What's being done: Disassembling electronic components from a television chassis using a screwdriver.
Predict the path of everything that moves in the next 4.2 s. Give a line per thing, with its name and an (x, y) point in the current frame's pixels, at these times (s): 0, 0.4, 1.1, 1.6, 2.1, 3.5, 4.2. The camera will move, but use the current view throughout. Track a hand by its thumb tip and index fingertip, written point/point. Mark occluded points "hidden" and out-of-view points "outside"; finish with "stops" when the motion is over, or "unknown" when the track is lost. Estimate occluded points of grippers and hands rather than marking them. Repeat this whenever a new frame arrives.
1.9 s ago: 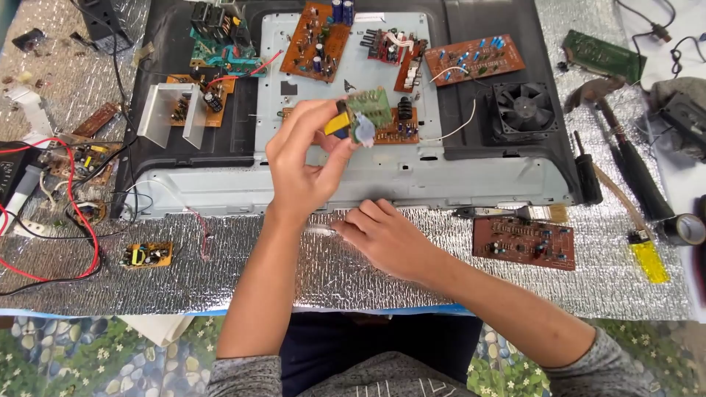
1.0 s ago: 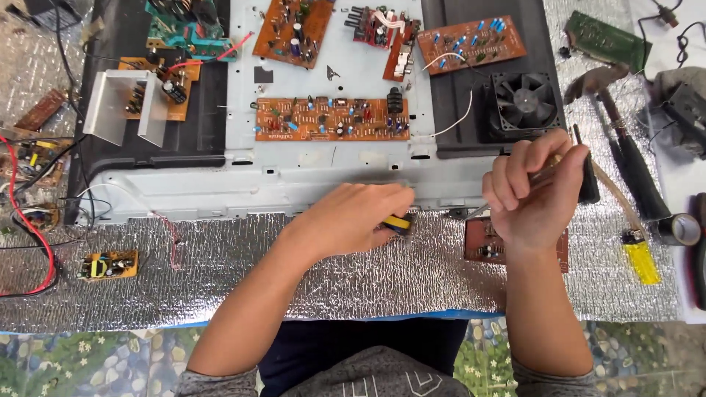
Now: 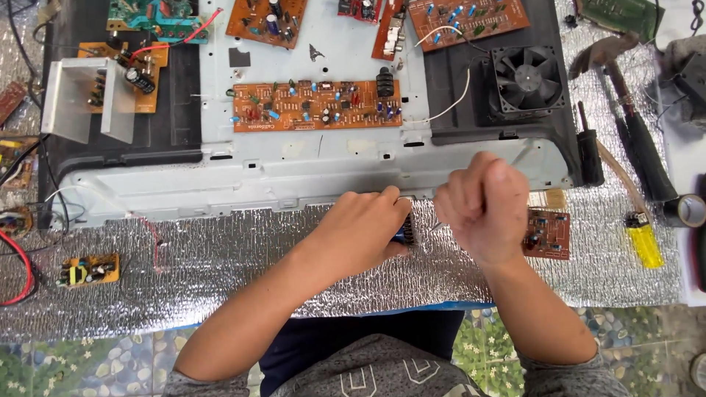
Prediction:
small circuit board with yellow and blue transformer: (404, 230) (402, 232) (403, 237) (396, 243) (404, 233) (404, 234) (396, 245)
screwdriver with yellowish handle: (463, 212) (437, 224) hidden hidden (461, 206) (460, 213) hidden
right hand: (507, 165)/(476, 201) (479, 173)/(468, 214) (425, 152)/(415, 203) (385, 166)/(399, 223) (502, 153)/(467, 201) (503, 156)/(465, 203) (402, 165)/(403, 227)

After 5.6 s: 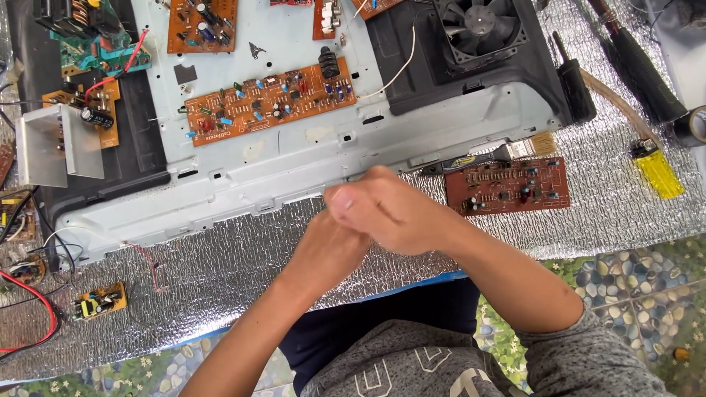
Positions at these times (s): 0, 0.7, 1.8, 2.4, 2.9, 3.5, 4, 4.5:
screwdriver with yellowish handle: hidden (430, 178) hidden hidden hidden (414, 197) hidden hidden
right hand: (335, 194)/(363, 235) (447, 134)/(423, 197) (412, 164)/(413, 221) (433, 165)/(426, 221) (365, 184)/(398, 234) (420, 159)/(418, 213) (384, 182)/(405, 235) (355, 183)/(379, 232)

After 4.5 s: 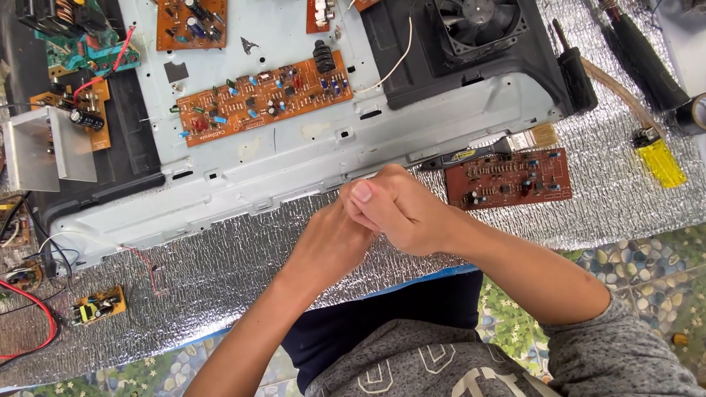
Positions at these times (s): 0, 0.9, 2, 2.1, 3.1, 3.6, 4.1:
small circuit board with yellow and blue transformer: hidden (385, 205) (388, 207) (389, 208) (384, 222) (390, 214) hidden
screwdriver with yellowish handle: hidden hidden (475, 193) (453, 192) (433, 184) (423, 181) hidden
left hand: (387, 224)/(372, 211) (387, 225)/(379, 193) (392, 229)/(381, 195) (393, 229)/(381, 195) (396, 229)/(376, 214) (393, 230)/(378, 200) (387, 230)/(369, 223)
right hand: (353, 180)/(379, 229) (443, 190)/(432, 241) (489, 151)/(463, 206) (474, 148)/(451, 202) (371, 162)/(390, 221) (431, 135)/(418, 194) (347, 167)/(378, 218)

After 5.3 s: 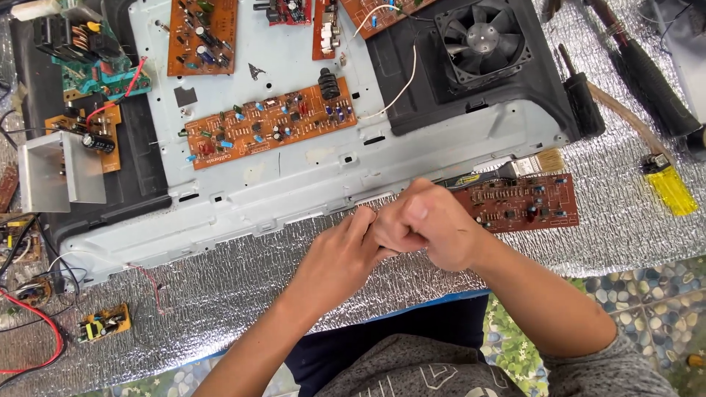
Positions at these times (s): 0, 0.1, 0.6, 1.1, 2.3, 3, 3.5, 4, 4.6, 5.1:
left hand: (392, 251)/(376, 230) (393, 250)/(376, 232) (393, 251)/(379, 230) (395, 252)/(377, 235) (393, 252)/(377, 231) (392, 251)/(372, 240) (384, 252)/(368, 243) (389, 249)/(373, 240) (395, 255)/(383, 222) (393, 254)/(383, 219)
right hand: (404, 200)/(423, 251) (402, 203)/(425, 249) (413, 210)/(417, 259) (375, 189)/(398, 242) (403, 195)/(410, 248) (370, 192)/(401, 242) (354, 194)/(386, 247) (355, 191)/(386, 246) (433, 165)/(428, 225) (440, 165)/(424, 224)

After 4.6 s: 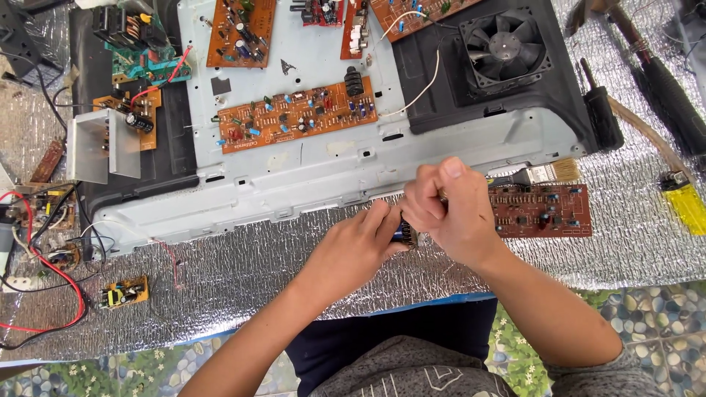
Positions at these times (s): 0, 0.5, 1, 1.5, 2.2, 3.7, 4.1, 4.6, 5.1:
screwdriver with yellowish handle: (438, 200) (438, 202) (434, 204) (452, 196) hidden hidden hidden hidden (478, 195)
left hand: (405, 248)/(396, 216) (403, 247)/(396, 213) (403, 248)/(395, 212) (405, 250)/(394, 214) (403, 247)/(388, 225) (405, 247)/(387, 227) (406, 245)/(388, 233) (407, 245)/(389, 229) (407, 249)/(395, 215)
right hand: (448, 156)/(439, 215) (455, 157)/(435, 215) (451, 162)/(433, 214) (474, 153)/(451, 205) (420, 189)/(425, 241) (410, 191)/(421, 245) (387, 181)/(410, 235) (385, 165)/(403, 225) (490, 150)/(475, 208)

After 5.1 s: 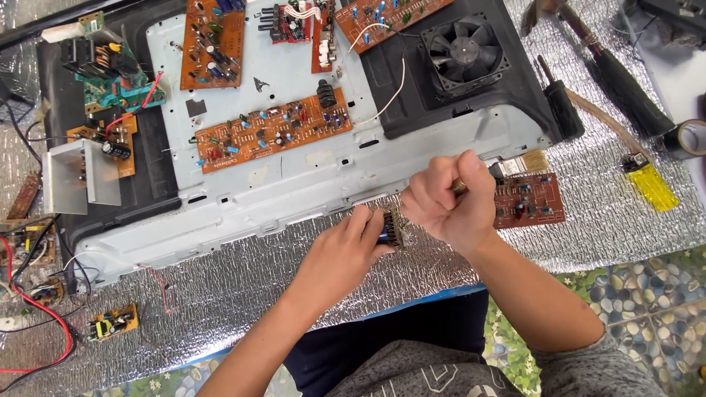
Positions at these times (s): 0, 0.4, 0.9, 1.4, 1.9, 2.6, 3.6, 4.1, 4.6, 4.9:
screwdriver with yellowish handle: (452, 192) hidden hidden hidden hidden hidden hidden hidden (425, 198) hidden
left hand: (393, 251)/(379, 218) (390, 248)/(375, 229) (389, 247)/(371, 235) (388, 245)/(371, 237) (390, 248)/(373, 233) (391, 248)/(375, 228) (392, 248)/(375, 227) (388, 248)/(369, 241) (389, 250)/(377, 219) (387, 248)/(375, 222)
right hand: (458, 149)/(451, 205) (391, 193)/(402, 242) (365, 188)/(389, 239) (360, 183)/(384, 235) (354, 179)/(380, 233) (357, 170)/(381, 228) (397, 173)/(405, 228) (366, 199)/(384, 250) (433, 158)/(424, 215) (410, 168)/(406, 222)

